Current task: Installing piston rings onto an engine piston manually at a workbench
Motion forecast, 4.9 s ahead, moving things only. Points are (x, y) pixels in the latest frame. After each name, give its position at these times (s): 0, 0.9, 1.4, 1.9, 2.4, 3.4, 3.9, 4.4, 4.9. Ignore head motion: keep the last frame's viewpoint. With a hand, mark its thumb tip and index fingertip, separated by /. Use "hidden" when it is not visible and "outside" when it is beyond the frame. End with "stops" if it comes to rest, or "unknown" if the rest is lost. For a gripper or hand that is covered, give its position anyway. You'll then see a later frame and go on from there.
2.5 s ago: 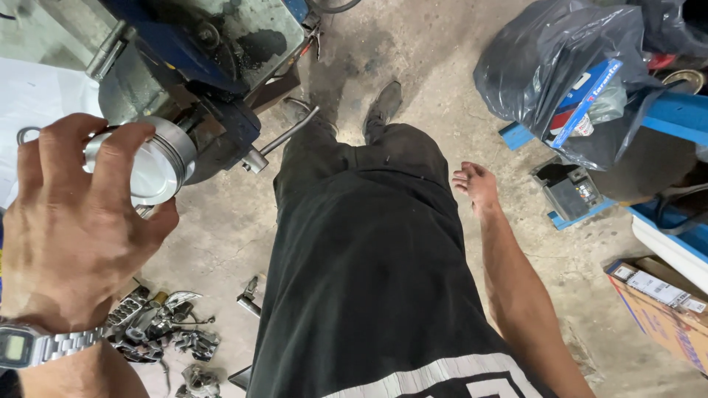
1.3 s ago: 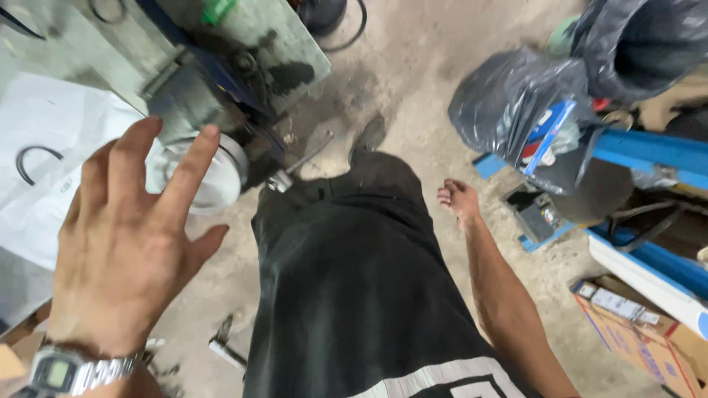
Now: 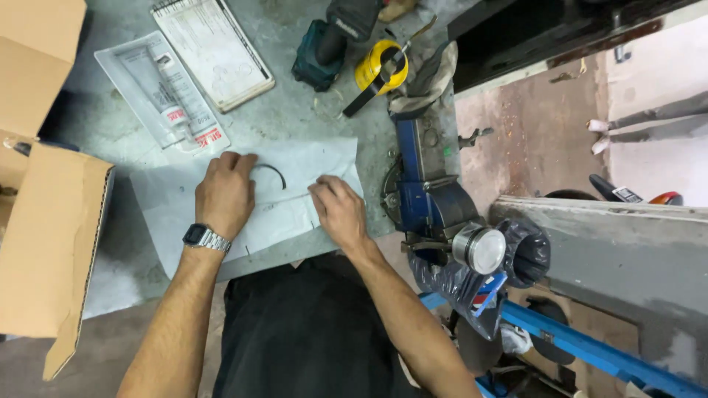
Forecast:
thin dark piston ring: (268, 175) (267, 203) (252, 207) hidden hidden hidden hidden hidden hidden
white paper ring sleeve: (252, 205) (269, 208) (277, 207) stops
left hand: (247, 185)/(253, 162) (252, 201)/(261, 200) (242, 199)/(252, 191) (497, 275)/(497, 230) (515, 279)/(523, 237) (493, 253)/(491, 225) (488, 258)/(491, 225) (482, 267)/(486, 227) (490, 261)/(503, 228)
right hand: (314, 192)/(311, 189) (331, 201)/(331, 194) (356, 240)/(358, 232) (432, 276)/(434, 276) (471, 273)/(472, 271) (457, 251)/(457, 248) (458, 250)/(458, 248) (462, 253)/(462, 252) (479, 260)/(477, 257)

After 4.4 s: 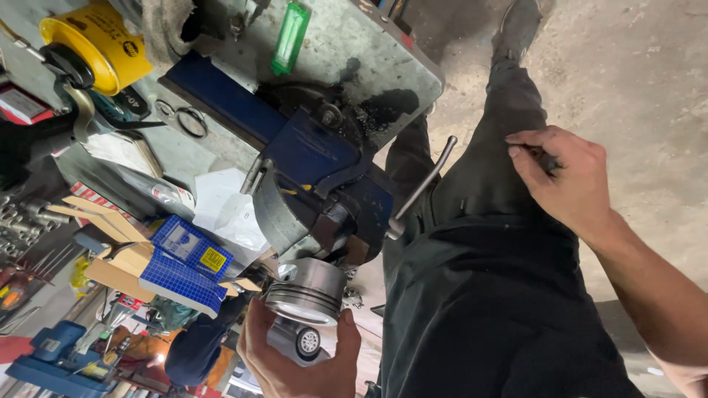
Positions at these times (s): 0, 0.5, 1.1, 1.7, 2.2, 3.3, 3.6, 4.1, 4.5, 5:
silver piston with connecting rod: (305, 293) (312, 305) (291, 321) (289, 308) (287, 310) (295, 293) stops
thin dark piston ring: hidden hidden hidden hidden hidden (216, 228) (232, 230) hidden hidden hidden
white paper ring sleeve: (229, 210) (229, 210) (229, 210) (229, 210) (229, 210) (225, 220) (228, 217) (235, 209) (221, 217) (246, 210)
left hand: (342, 309)/(254, 304) (335, 314)/(263, 314) (283, 306)/(254, 329) (276, 312)/(255, 322) (275, 318)/(248, 331) (167, 210)/(169, 203) (225, 231)/(223, 218) (242, 175)/(249, 171) (232, 191)/(236, 185) (229, 189)/(233, 195)
right hand: (515, 148)/(514, 146) (525, 182)/(521, 173) (312, 323)/(309, 337) (312, 305)/(301, 347) (303, 323)/(297, 354) (236, 212)/(226, 212) (234, 212)/(229, 213) (270, 193)/(257, 177) (254, 193)/(258, 187) (280, 186)/(286, 174)

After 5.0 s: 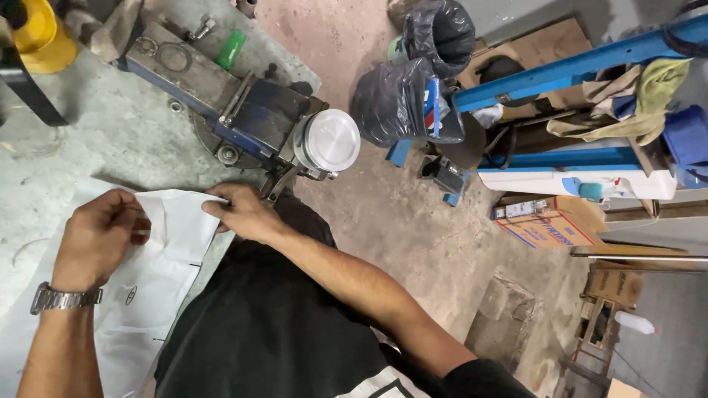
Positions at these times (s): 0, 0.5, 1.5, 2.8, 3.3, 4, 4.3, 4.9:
thin dark piston ring: hidden hidden (66, 216) (191, 292) (246, 288) (239, 283) (252, 279) (295, 281)
white paper ring sleeve: (127, 287) (121, 298) (109, 288) (109, 297) stops
left hand: (132, 216)/(140, 220) (139, 207)/(135, 202) (48, 250)/(57, 245) (150, 345)/(125, 310) (195, 255)/(207, 315) (182, 334)/(219, 304) (229, 315)/(224, 301) (263, 297)/(256, 326)
right hand: (202, 205)/(201, 201) (217, 198)/(215, 194) (187, 203)/(180, 205) (247, 300)/(233, 289) (286, 298)/(284, 292) (284, 288)/(281, 280) (284, 283)/(282, 266) (297, 253)/(309, 244)

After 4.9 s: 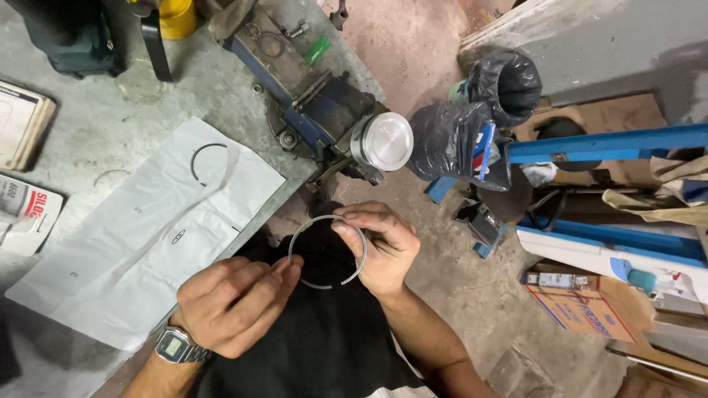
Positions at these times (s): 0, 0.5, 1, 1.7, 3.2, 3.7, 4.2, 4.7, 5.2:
thin dark piston ring: (327, 252) (374, 228) (445, 174) (456, 91) (427, 73) (420, 124) (393, 128) (393, 133) (385, 139)
left hand: (296, 256)/(283, 280) (357, 240)/(352, 224) (424, 177)/(415, 167) (467, 92)/(441, 77) (398, 92)/(389, 64) (414, 152)/(400, 146) (378, 145)/(380, 136) (385, 116)/(378, 113) (383, 100)/(380, 90)
right hand: (335, 228)/(348, 223) (399, 216)/(378, 209) (446, 145)/(438, 141) (450, 59)/(439, 49) (435, 57)/(412, 41) (444, 149)/(435, 109) (432, 179)/(427, 136) (398, 191)/(416, 146) (380, 212)/(404, 153)

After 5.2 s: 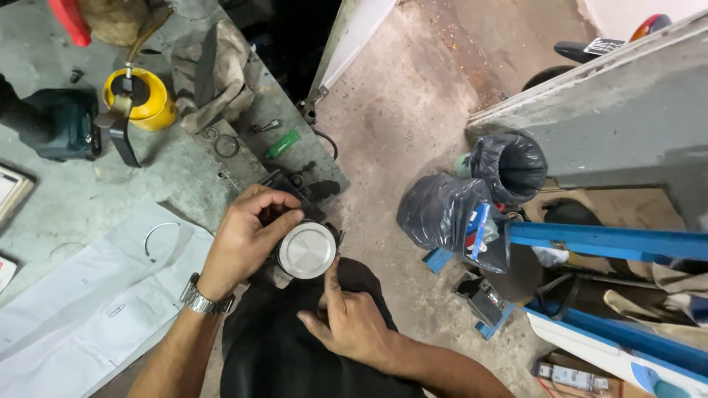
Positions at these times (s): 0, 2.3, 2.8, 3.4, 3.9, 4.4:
thin dark piston ring: (306, 248) (293, 253) (293, 253) (293, 253) (298, 247) hidden
right hand: (302, 317)/(332, 259) (329, 245)/(333, 234) (325, 246)/(324, 237) (325, 245)/(328, 245) (330, 240)/(324, 235) (331, 252)/(327, 250)

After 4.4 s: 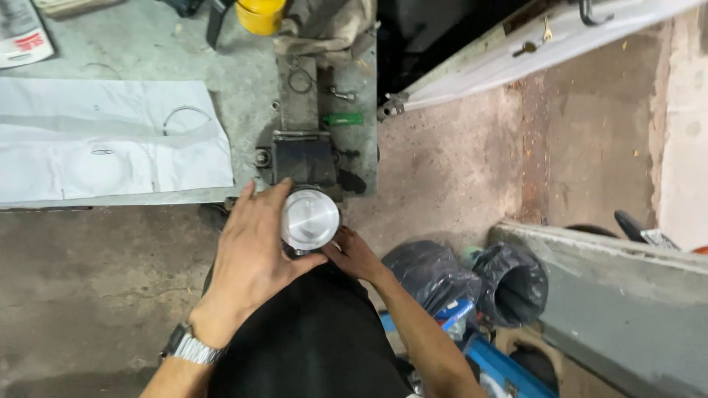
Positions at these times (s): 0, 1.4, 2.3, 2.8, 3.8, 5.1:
silver piston with connecting rod: (309, 219) (296, 219) (299, 216) (173, 238) outside outside
metal vise handle: (332, 245) hidden (312, 254) (220, 286) outside hidden
left hand: (325, 259)/(286, 182) (313, 259)/(270, 191) (311, 253)/(280, 192) (194, 281)/(143, 212) outside outside
right hand: (322, 244)/(319, 239) (312, 241)/(313, 238) (331, 253)/(345, 259) (218, 322)/(207, 262) outside outside

